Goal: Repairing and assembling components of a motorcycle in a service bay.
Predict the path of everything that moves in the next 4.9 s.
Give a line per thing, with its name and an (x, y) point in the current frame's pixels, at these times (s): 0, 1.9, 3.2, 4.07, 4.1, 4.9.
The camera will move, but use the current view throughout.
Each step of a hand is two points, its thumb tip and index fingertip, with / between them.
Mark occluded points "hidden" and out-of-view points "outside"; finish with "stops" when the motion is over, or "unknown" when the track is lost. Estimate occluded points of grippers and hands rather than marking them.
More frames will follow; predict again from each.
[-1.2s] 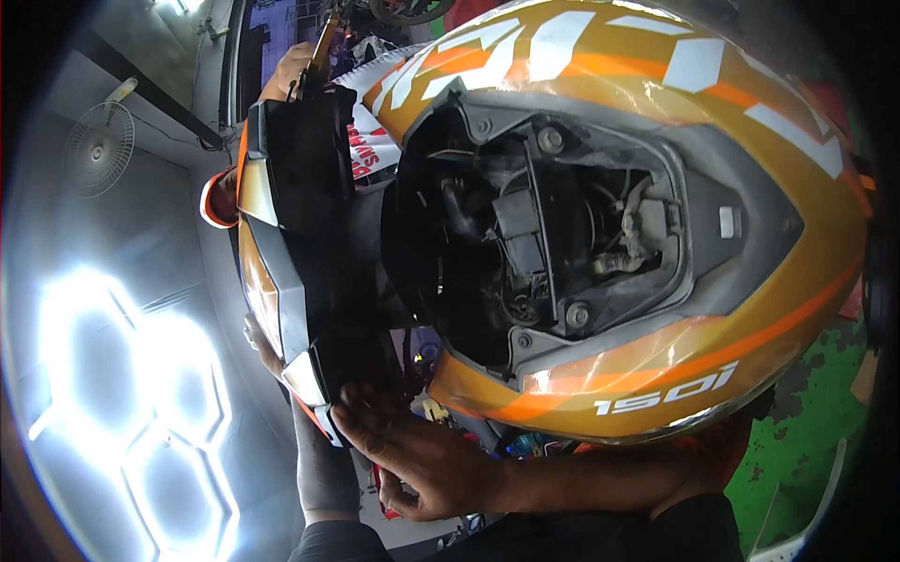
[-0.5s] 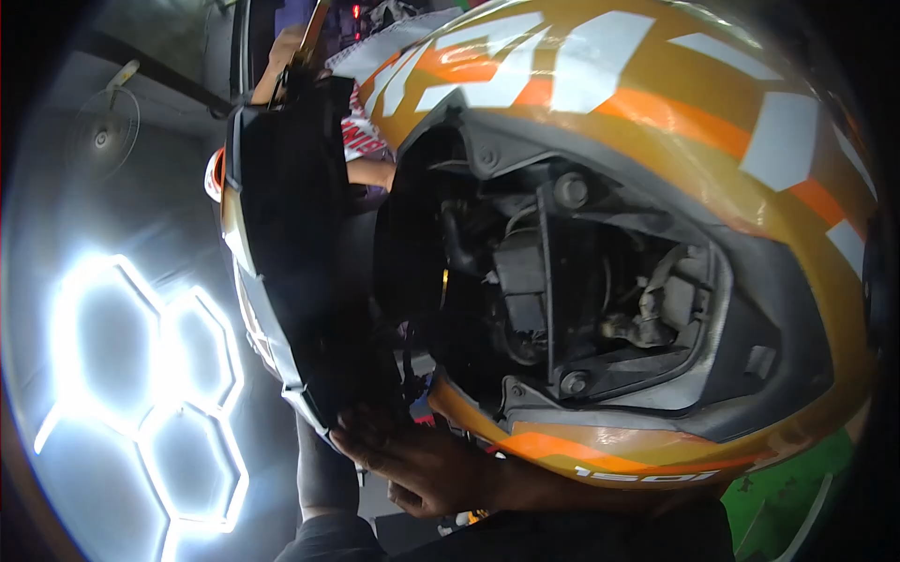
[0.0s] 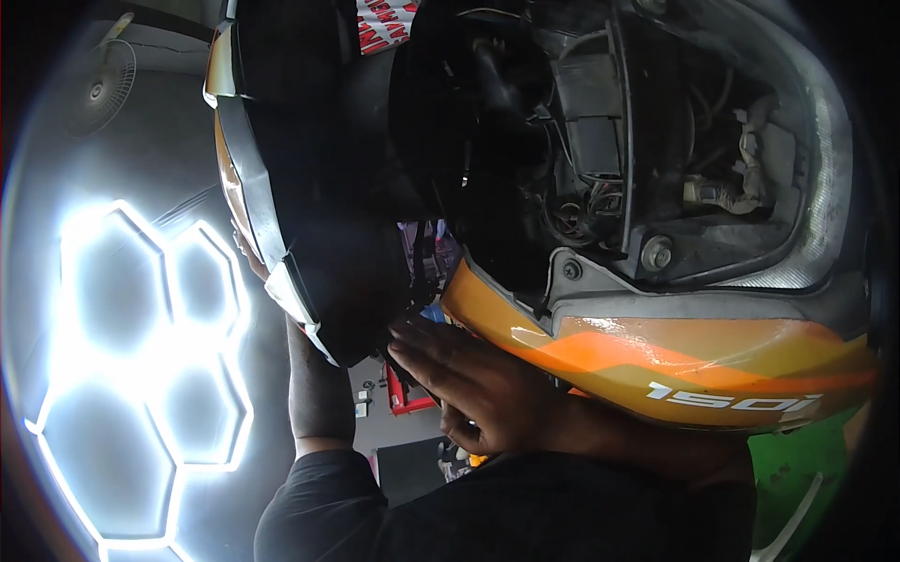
left hand: (261, 239)/(276, 225) (292, 148)/(283, 131) unknown
right hand: (446, 409)/(392, 343) (549, 370)/(523, 333) unknown

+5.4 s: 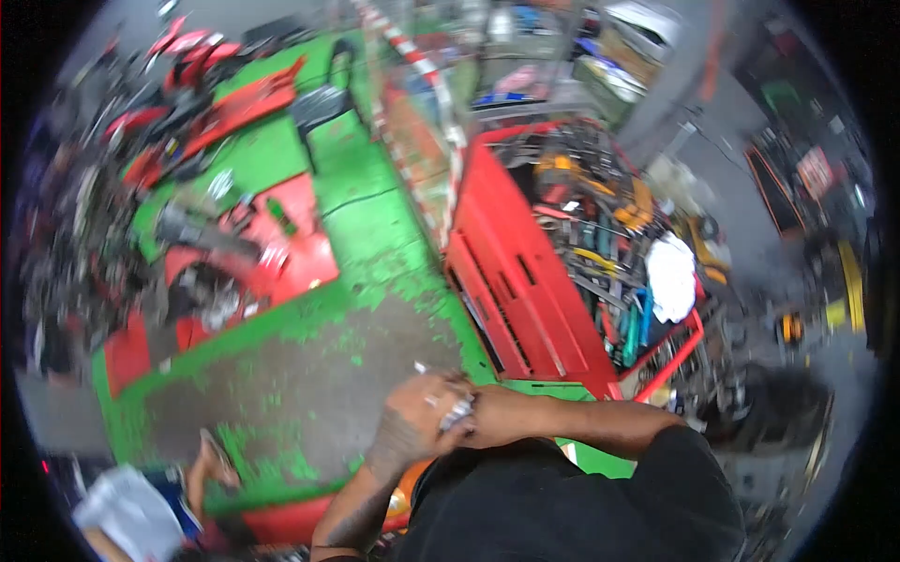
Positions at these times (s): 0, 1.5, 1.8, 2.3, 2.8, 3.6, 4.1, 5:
small crumpled white rag: (457, 412) (529, 160) (537, 153) (581, 206) (508, 256) hidden hidden hidden
large white cloth: (671, 277) (684, 279) (677, 273) (688, 270) stops
yellow-handled long-nose pliers: (598, 263) (598, 263) (598, 263) (600, 281) (657, 296) (657, 264) stops
orange and black cordless impact driver: (598, 190) (598, 190) (598, 190) (598, 190) (598, 190) (591, 197) (582, 144) (432, 163)
left hand: (463, 407)/(450, 384) (533, 164)/(534, 141) (546, 134)/(534, 113) (582, 194)/(583, 184) (521, 259)/(517, 250) (578, 191)/(574, 183) (557, 177)/(564, 157) (464, 185)/(465, 169)
right hand: (451, 438)/(439, 415) (701, 291)/(713, 273) (688, 296)/(692, 270) (627, 313)/(630, 291) (691, 317)/(690, 304) (640, 318)/(643, 301) (641, 301)/(646, 287) (575, 149)/(577, 151)

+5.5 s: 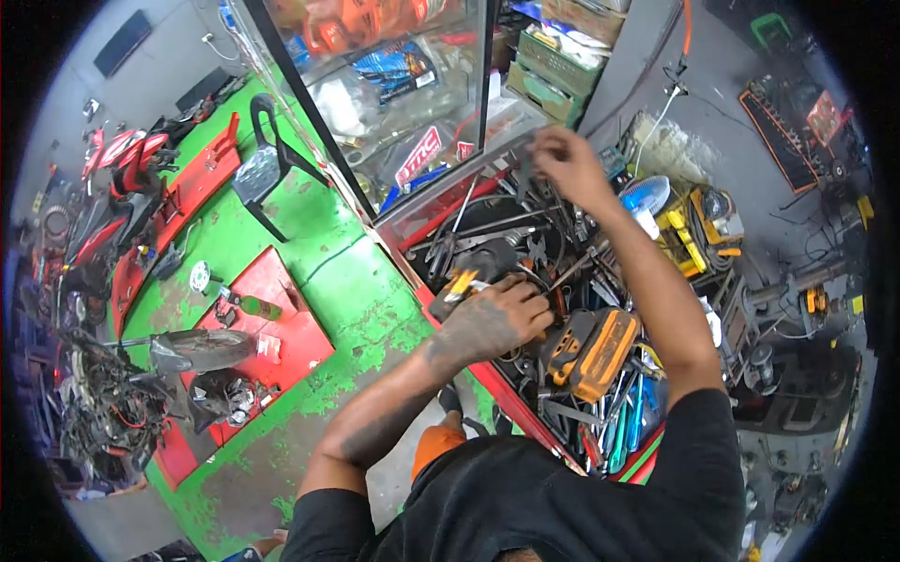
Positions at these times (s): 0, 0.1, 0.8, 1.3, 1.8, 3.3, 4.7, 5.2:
small crumpled white rag: hidden hidden (595, 463) outside outside hidden hidden hidden
black plastic pry tool: (529, 166) (571, 163) hidden hidden outside hidden hidden hidden
left hand: (533, 332)/(538, 319) (535, 327)/(544, 312) (604, 501)/(597, 491) outside outside unknown
right hand: (538, 159)/(535, 143) (590, 151)/(589, 133) (590, 438)/(559, 442) outside outside unknown

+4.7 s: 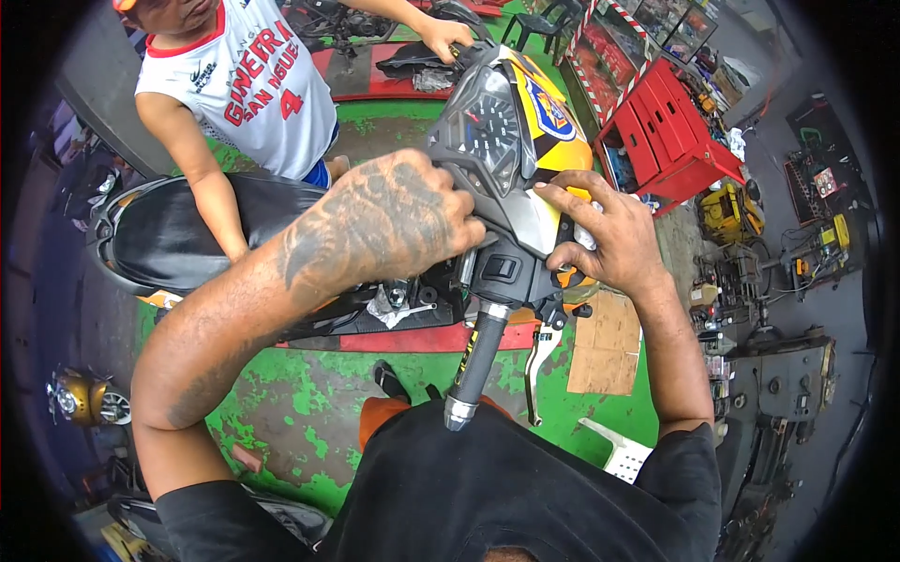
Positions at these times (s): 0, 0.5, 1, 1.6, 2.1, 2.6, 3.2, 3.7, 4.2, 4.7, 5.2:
small crumpled white rag: (584, 232) (581, 229) (578, 230) (590, 193) (599, 160) hidden hidden hidden hidden hidden (592, 168)
black plastic pry tool: (489, 228) (479, 230) (470, 232) hidden hidden (456, 201) (431, 174) (419, 176) (432, 170) (437, 184) hidden
left hand: (438, 236)/(444, 227) (431, 229)/(433, 217) (455, 246)/(445, 240) (407, 225)/(408, 218) (419, 205)/(417, 200) (445, 207)/(443, 192) (418, 178)/(411, 174) (413, 184)/(404, 183) (422, 177)/(415, 173) (429, 196)/(420, 198) (423, 193)/(421, 187)
right hand: (544, 267)/(543, 188) (540, 269)/(536, 187) (543, 284)/(526, 187) (509, 223)/(516, 180) (504, 217)/(519, 185) (498, 218)/(517, 180) (501, 218)/(521, 188) stops

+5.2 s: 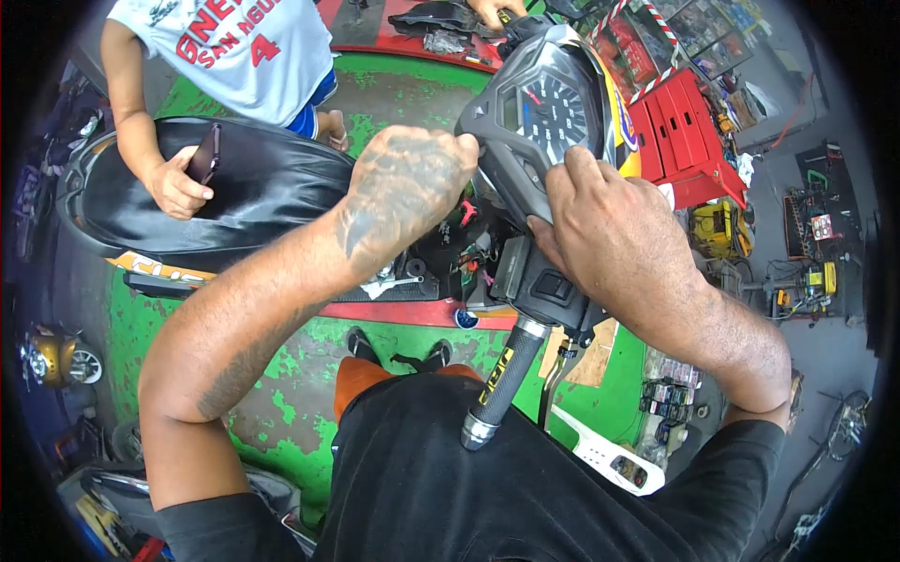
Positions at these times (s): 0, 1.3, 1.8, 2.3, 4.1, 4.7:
small crumpled white rag: (664, 195) (593, 227) (592, 227) (593, 225) hidden hidden
black plastic pry tool: hidden (447, 133) (449, 127) hidden (346, 349) (487, 400)
left hand: (456, 173)/(456, 166) (438, 160)/(432, 147) (421, 160)/(425, 149) (436, 164)/(437, 152) (350, 338)/(353, 331) (488, 405)/(486, 397)
right hand: (548, 221)/(576, 199) (565, 222)/(596, 194) (564, 223)/(593, 190) (568, 220)/(594, 191) (696, 378)/(694, 369) (543, 434)/(540, 429)

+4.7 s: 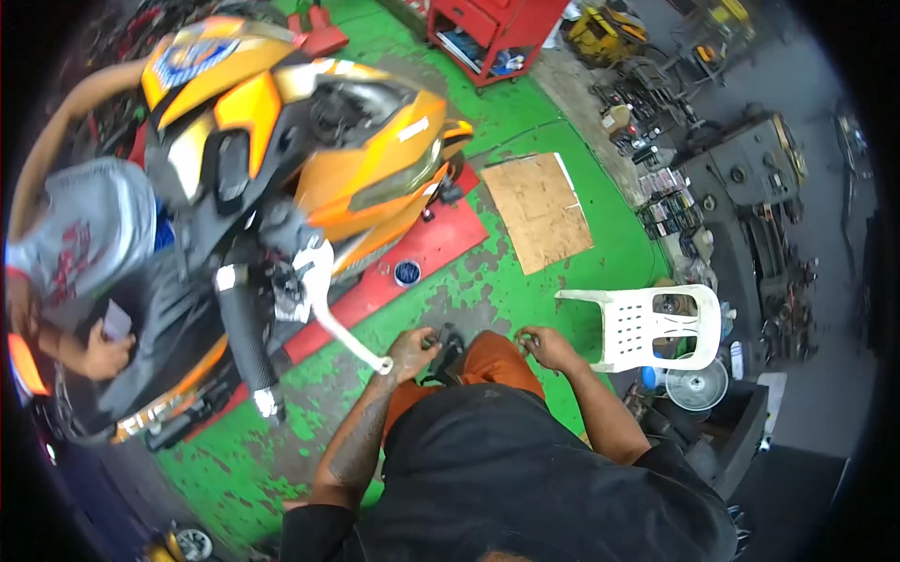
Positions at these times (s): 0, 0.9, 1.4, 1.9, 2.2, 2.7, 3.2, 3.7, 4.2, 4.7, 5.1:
small crumpled white rag: hidden (617, 142) (630, 92) hidden hidden hidden hidden hidden hidden hidden hidden
black plastic pry tool: (437, 341) (614, 128) (630, 83) outside outside outside outside stops
left hand: (440, 346)/(436, 338) (615, 128)/(610, 121) (552, 33)/(546, 31) outside outside outside outside outside outside outside outside
right hand: (526, 337)/(522, 334) (615, 112)/(596, 115) (630, 70)/(621, 74) outside outside outside outside stops

